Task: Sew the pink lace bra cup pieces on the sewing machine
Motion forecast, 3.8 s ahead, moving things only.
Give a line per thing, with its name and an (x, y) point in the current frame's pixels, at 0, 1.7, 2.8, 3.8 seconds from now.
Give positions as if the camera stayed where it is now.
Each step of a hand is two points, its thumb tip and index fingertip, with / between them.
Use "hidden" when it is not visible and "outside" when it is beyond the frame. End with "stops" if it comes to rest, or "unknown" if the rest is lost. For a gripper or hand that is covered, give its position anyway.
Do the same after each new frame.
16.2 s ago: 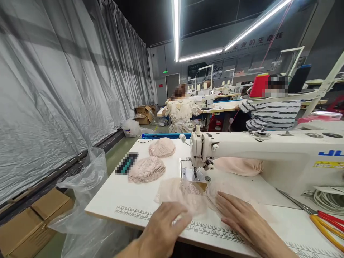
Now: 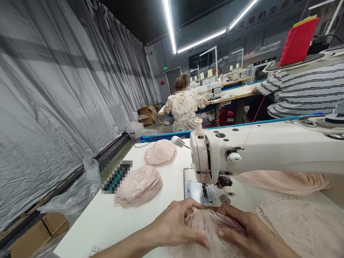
pink lace bra cup piece: (207, 233) (207, 214) (207, 205) (194, 188)
left hand: (212, 239)/(203, 215) (201, 200)/(198, 201) (210, 218)/(210, 227) (205, 204)/(207, 205)
right hand: (217, 224)/(219, 228) (223, 204)/(210, 202) (233, 233)/(223, 242) (218, 212)/(210, 203)

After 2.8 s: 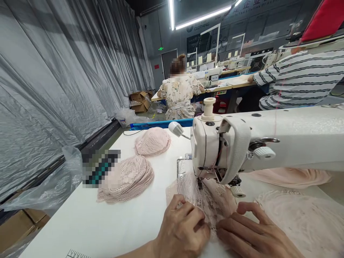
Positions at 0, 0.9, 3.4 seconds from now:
pink lace bra cup piece: (203, 202) (189, 183) (170, 185)
left hand: (206, 217)/(205, 226) (201, 200)/(203, 201) (199, 230)/(177, 209)
right hand: (234, 237)/(220, 242) (216, 211)/(206, 199) (214, 227)/(211, 213)

